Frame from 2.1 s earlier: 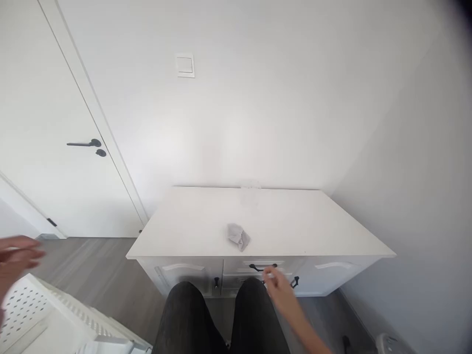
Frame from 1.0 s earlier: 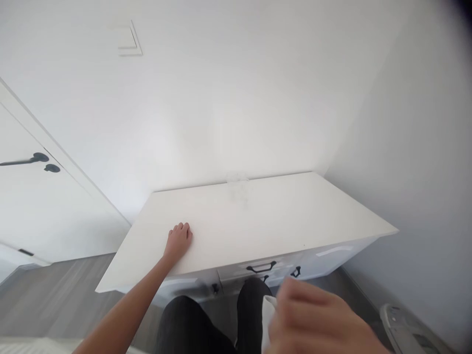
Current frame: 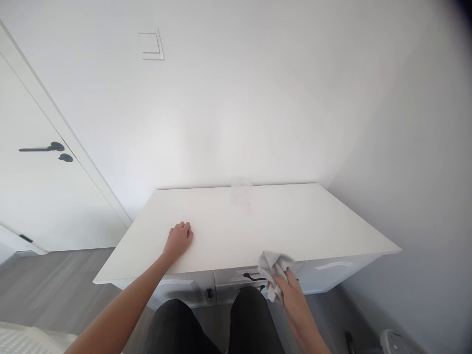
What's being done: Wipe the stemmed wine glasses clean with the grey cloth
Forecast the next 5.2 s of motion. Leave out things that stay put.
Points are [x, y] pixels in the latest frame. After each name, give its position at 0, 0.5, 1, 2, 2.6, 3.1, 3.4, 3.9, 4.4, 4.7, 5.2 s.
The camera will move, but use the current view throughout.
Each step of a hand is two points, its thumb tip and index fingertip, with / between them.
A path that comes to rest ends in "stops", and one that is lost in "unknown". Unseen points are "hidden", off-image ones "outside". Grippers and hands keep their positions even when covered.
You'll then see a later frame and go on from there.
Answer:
grey cloth: [274, 269] [262, 222] [252, 210] [236, 221] [183, 241] [183, 242] [224, 231] [248, 213] [242, 202] [235, 209] [199, 242]
clear stemmed wine glass: [246, 188] [246, 188] [246, 188] [246, 188] [246, 188] [246, 188] [246, 188] [246, 188] [246, 187] [239, 190] [195, 221]
pair of clear wine glasses: [236, 196] [236, 196] [236, 196] [214, 205] [156, 227] stops
pair of clear wine glasses: [246, 200] [246, 200] [250, 197] [233, 207] [174, 225] [171, 225] stops
left hand: [189, 230]/[190, 234] [201, 222]/[203, 221] [233, 204]/[233, 197] [213, 221]/[219, 215] [159, 247]/[169, 236] [158, 246]/[168, 240] [159, 249]/[167, 237] [150, 251]/[152, 236] stops
right hand: [276, 268]/[269, 260] [257, 222]/[261, 224] [248, 214]/[246, 204] [232, 226]/[228, 218] [178, 245]/[177, 240] [177, 247]/[177, 234] [222, 233]/[219, 225] [246, 212]/[245, 206] [240, 202]/[241, 196] [234, 209]/[233, 204] [198, 246]/[192, 236]

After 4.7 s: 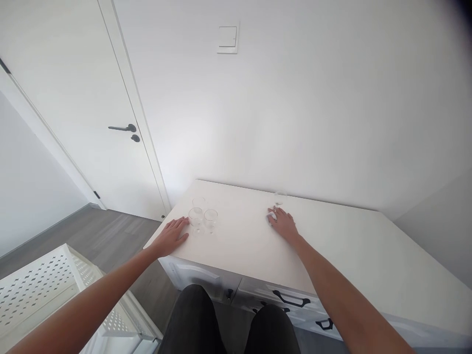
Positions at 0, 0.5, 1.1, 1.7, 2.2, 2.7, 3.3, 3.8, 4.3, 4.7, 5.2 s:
grey cloth: [272, 216] [234, 241] [229, 242] [295, 241] [285, 239] [282, 241] [278, 244] [335, 266] stops
clear stemmed wine glass: [280, 198] [234, 219] [228, 217] [226, 219] [226, 219] [235, 219] [248, 225] [248, 224] [249, 224] stops
left hand: [188, 234]/[190, 223] [188, 234]/[191, 224] [187, 234]/[190, 224] [193, 254]/[193, 257] [233, 236]/[226, 228] [231, 220]/[240, 221] [245, 226]/[245, 228] [246, 227]/[245, 227] [247, 227]/[245, 229] [247, 227]/[245, 228] [249, 229]/[245, 228]
right hand: [271, 216]/[269, 211] [231, 244]/[226, 232] [226, 245]/[220, 231] [311, 229]/[296, 224] [300, 227]/[285, 226] [295, 226]/[280, 229] [276, 251]/[278, 249] [334, 272]/[329, 264] stops

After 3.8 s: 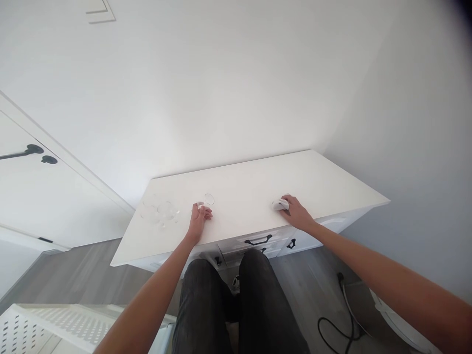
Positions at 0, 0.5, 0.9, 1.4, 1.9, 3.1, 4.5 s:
grey cloth: [280, 205] [279, 205] [278, 205] [279, 205] [279, 206] [238, 208] [225, 206]
clear stemmed wine glass: [206, 203] [206, 202] [208, 202] [209, 203] [209, 205] [221, 208] [215, 204]
left hand: [203, 205]/[205, 206] [203, 205]/[205, 207] [204, 205]/[205, 206] [206, 206]/[206, 207] [209, 208]/[205, 205] [220, 211]/[216, 202] [216, 206]/[218, 199]
right hand: [280, 209]/[277, 205] [280, 209]/[277, 204] [280, 209]/[277, 203] [279, 210]/[278, 203] [280, 210]/[278, 203] [232, 207]/[235, 206] [223, 205]/[223, 193]

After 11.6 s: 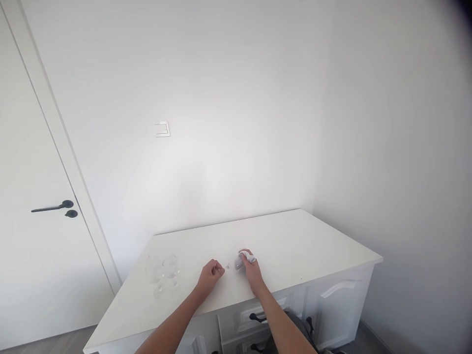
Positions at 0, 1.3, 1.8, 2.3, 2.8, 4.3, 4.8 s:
grey cloth: [243, 260] [244, 258] [244, 259] [243, 259] [243, 260] [248, 224] [249, 226]
clear stemmed wine glass: [232, 265] [232, 266] [232, 266] [232, 265] [232, 266] [243, 229] [242, 227]
left hand: [223, 269]/[221, 273] [223, 269]/[220, 273] [222, 269]/[220, 273] [222, 268]/[220, 273] [222, 269]/[220, 273] [241, 231]/[242, 241] [240, 228]/[236, 224]
right hand: [242, 252]/[240, 255] [241, 252]/[240, 254] [241, 252]/[239, 255] [241, 252]/[239, 256] [241, 253]/[239, 256] [249, 219]/[245, 220] [251, 221]/[249, 220]

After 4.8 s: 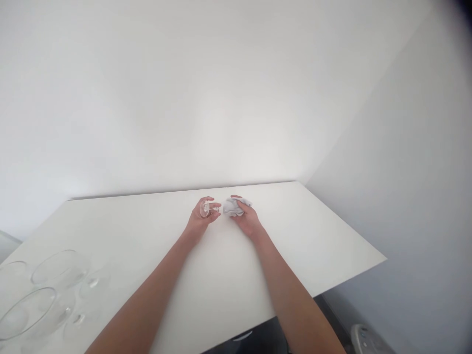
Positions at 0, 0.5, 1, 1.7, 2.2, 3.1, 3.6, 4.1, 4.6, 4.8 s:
grey cloth: [234, 206] [224, 214] [227, 215] [231, 210] [231, 211] [233, 209] [243, 206] [242, 201] [226, 203] [229, 207]
clear stemmed wine glass: [222, 208] [211, 213] [212, 214] [217, 211] [214, 212] [220, 210] [229, 209] [228, 211] [221, 208] [221, 209]
left hand: [219, 213]/[214, 201] [210, 203]/[214, 206] [216, 206]/[216, 207] [220, 211]/[220, 203] [217, 207]/[215, 210] [223, 213]/[220, 204] [229, 221]/[226, 204] [227, 215]/[231, 212] [221, 209]/[223, 212] [218, 207]/[221, 207]
right hand: [237, 201]/[234, 197] [224, 214]/[220, 203] [225, 212]/[219, 202] [233, 206]/[229, 198] [231, 207]/[226, 199] [235, 206]/[230, 200] [242, 201]/[240, 198] [246, 199]/[246, 190] [222, 217]/[217, 209] [227, 212]/[232, 191]

